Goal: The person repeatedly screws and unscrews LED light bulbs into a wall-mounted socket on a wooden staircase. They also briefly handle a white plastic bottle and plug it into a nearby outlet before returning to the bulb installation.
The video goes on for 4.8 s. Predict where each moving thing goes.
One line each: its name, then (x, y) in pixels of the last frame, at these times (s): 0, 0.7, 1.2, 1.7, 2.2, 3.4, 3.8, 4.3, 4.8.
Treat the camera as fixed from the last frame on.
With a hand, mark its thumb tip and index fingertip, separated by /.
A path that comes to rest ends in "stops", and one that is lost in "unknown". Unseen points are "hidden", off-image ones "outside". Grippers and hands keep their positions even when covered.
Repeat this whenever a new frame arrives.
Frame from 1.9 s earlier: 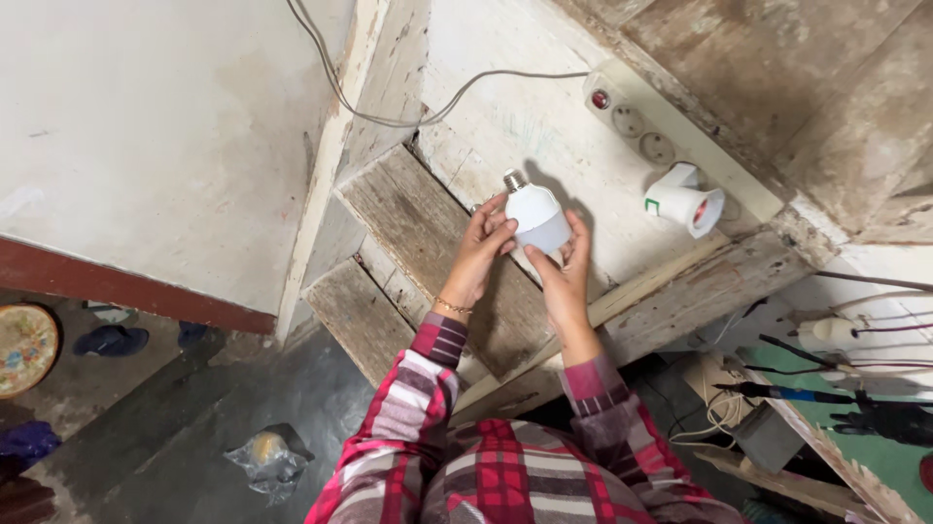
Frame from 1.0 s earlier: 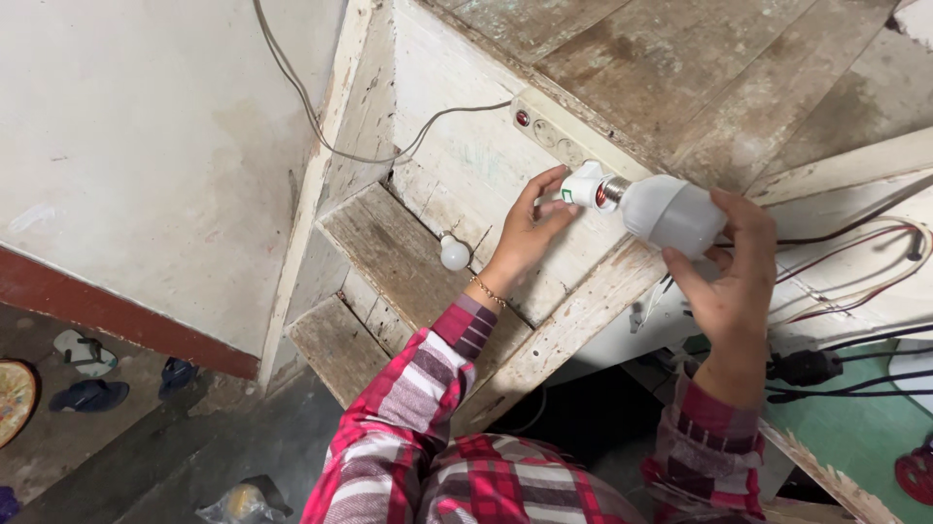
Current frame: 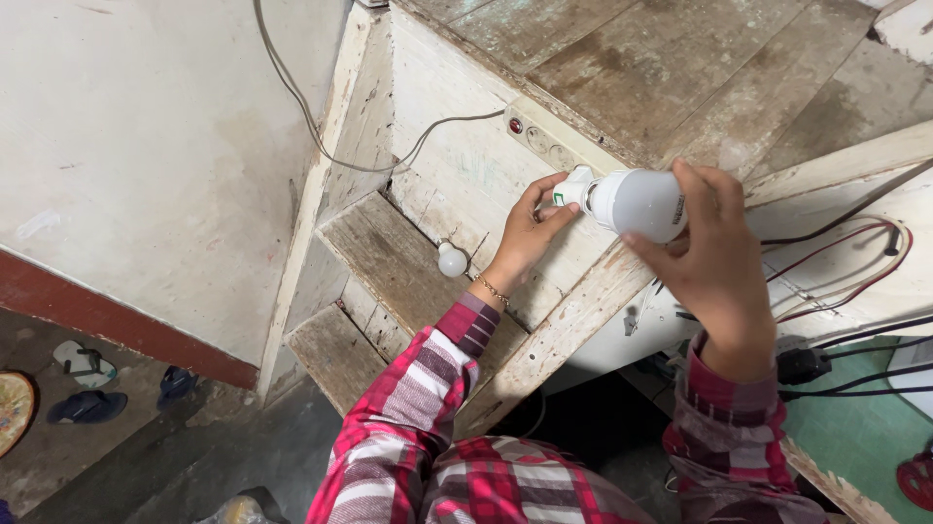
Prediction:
right hand: (627, 237)/(681, 165) (636, 243)/(679, 163) (629, 251)/(665, 177) (646, 214)/(682, 162) (641, 217)/(681, 206) (663, 200)/(680, 175) (642, 226)/(674, 180) (631, 230)/(660, 172) (630, 239)/(661, 166)

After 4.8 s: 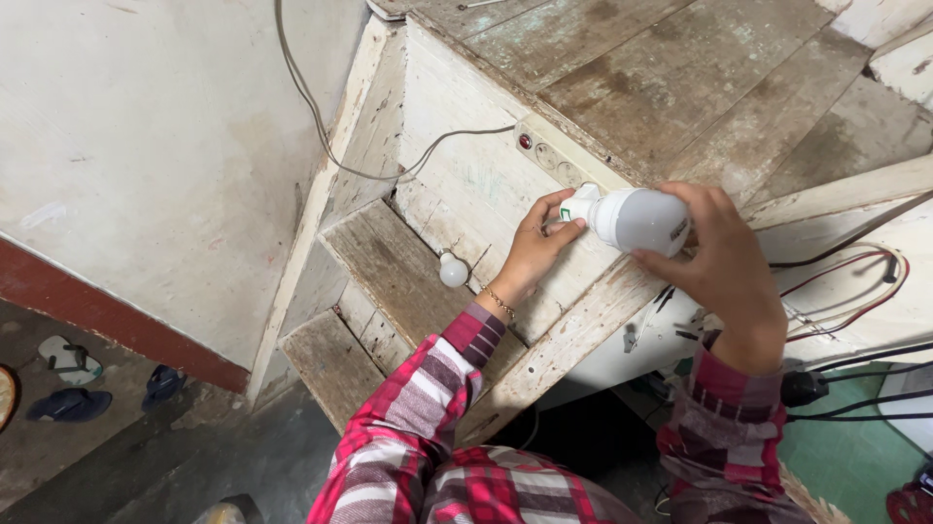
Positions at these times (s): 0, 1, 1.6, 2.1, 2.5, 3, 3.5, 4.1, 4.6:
right hand: (631, 254)/(663, 185) (614, 243)/(659, 186) (613, 240)/(699, 186) (606, 236)/(692, 200) (617, 258)/(679, 192) (641, 228)/(675, 186) (628, 259)/(686, 186) (627, 276)/(659, 194) (639, 269)/(653, 198)

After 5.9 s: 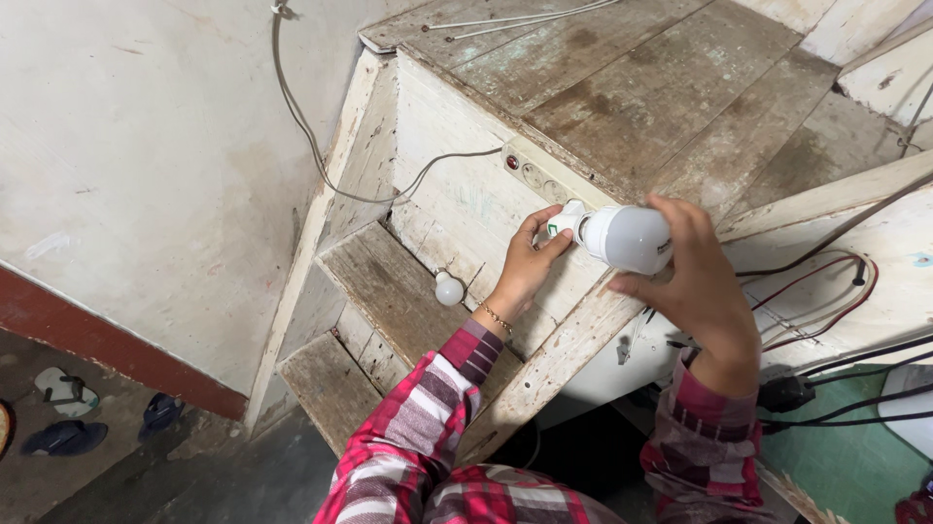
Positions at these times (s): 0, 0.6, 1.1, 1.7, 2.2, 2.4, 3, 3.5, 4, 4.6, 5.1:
large cylindrical white LED bulb: (627, 237) (623, 240) (621, 242) (579, 277) (455, 325) (458, 330) (471, 318) (473, 310) (475, 326) stops
small round white LED bulb: (448, 290) (448, 290) (448, 290) (448, 290) (448, 290) (448, 290) (448, 290) (448, 290) (444, 289) (437, 279) (480, 285)
left hand: (569, 232)/(561, 207) (569, 233)/(560, 209) (567, 234)/(560, 209) (525, 296)/(519, 262) (463, 345)/(453, 330) (465, 345)/(456, 342) (482, 335)/(485, 339) (477, 348)/(475, 343) (437, 308)/(443, 307) (434, 299)/(436, 296) (471, 278)/(473, 262)
right hand: (611, 284)/(654, 198) (608, 286)/(646, 196) (627, 277)/(642, 211) (623, 327)/(646, 264) (489, 341)/(496, 322) (489, 339)/(496, 328) (505, 325)/(514, 321) (506, 320)/(522, 312) (455, 318)/(463, 286) (448, 305)/(456, 273) (497, 319)/(512, 269)

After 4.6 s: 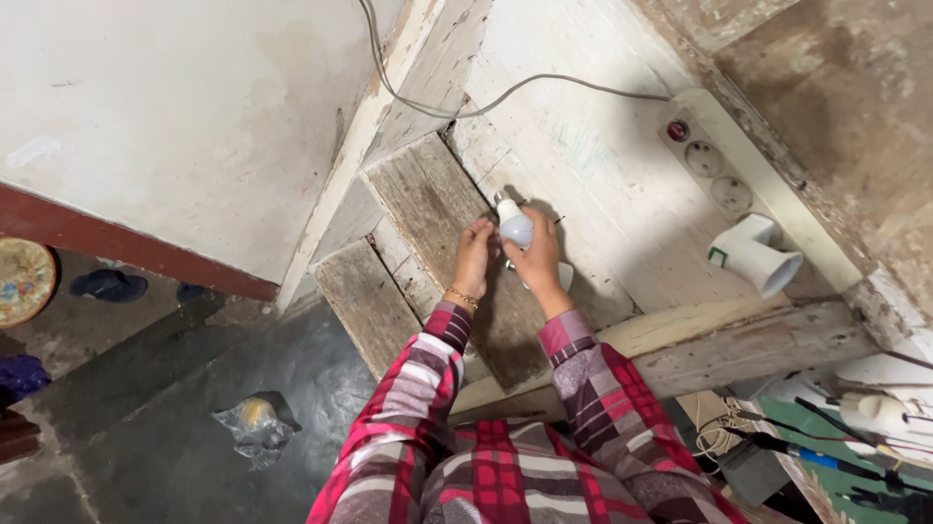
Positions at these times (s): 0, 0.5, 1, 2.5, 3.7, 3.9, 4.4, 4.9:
small round white LED bulb: (513, 224) (603, 296) outside (921, 421) (873, 380) (929, 444) (889, 399) (907, 412)
left hand: (488, 223)/(489, 219) (556, 236)/(562, 212) (669, 261)/(662, 221) (708, 282)/(729, 241) stops
right hand: (505, 239)/(525, 204) (577, 298)/(614, 241) (785, 364)/(892, 336) (787, 302)/(847, 273) (801, 292)/(834, 293) (793, 331)/(865, 277) (804, 293)/(841, 273) (792, 290)/(838, 284)

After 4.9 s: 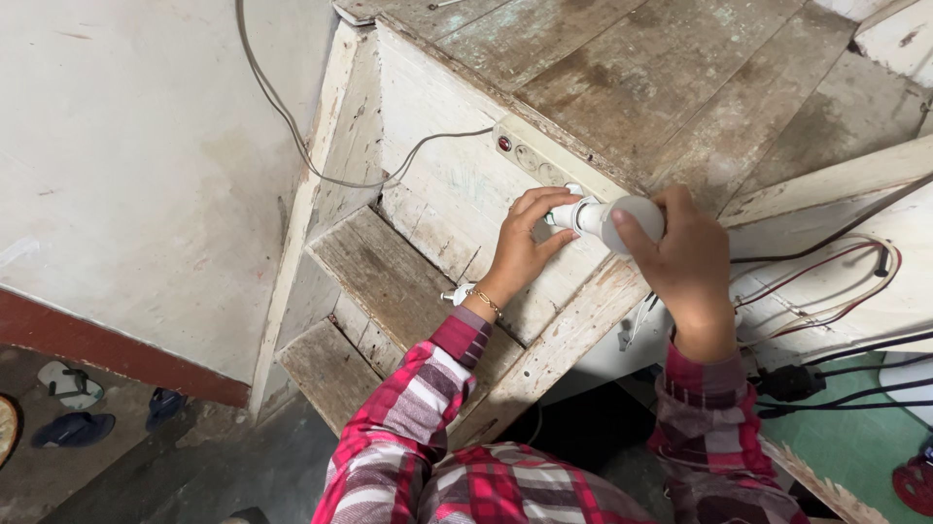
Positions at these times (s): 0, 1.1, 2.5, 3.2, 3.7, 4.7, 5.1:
right hand: (614, 215)/(649, 205) (618, 227)/(645, 205) (613, 252)/(633, 184) (603, 252)/(628, 194) (606, 233)/(643, 188) (607, 239)/(629, 196) (612, 237)/(643, 183)

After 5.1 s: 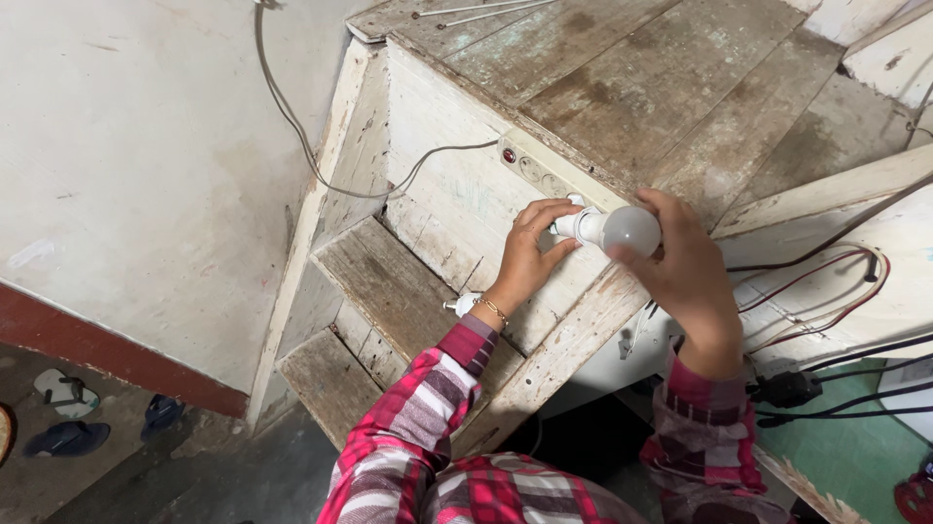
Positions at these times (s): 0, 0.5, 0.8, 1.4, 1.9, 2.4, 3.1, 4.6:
right hand: (612, 246)/(641, 193) (602, 271)/(625, 201) (613, 231)/(635, 199) (616, 237)/(635, 207) (612, 240)/(636, 200) (604, 272)/(628, 202) (607, 260)/(635, 201) (628, 274)/(623, 223)

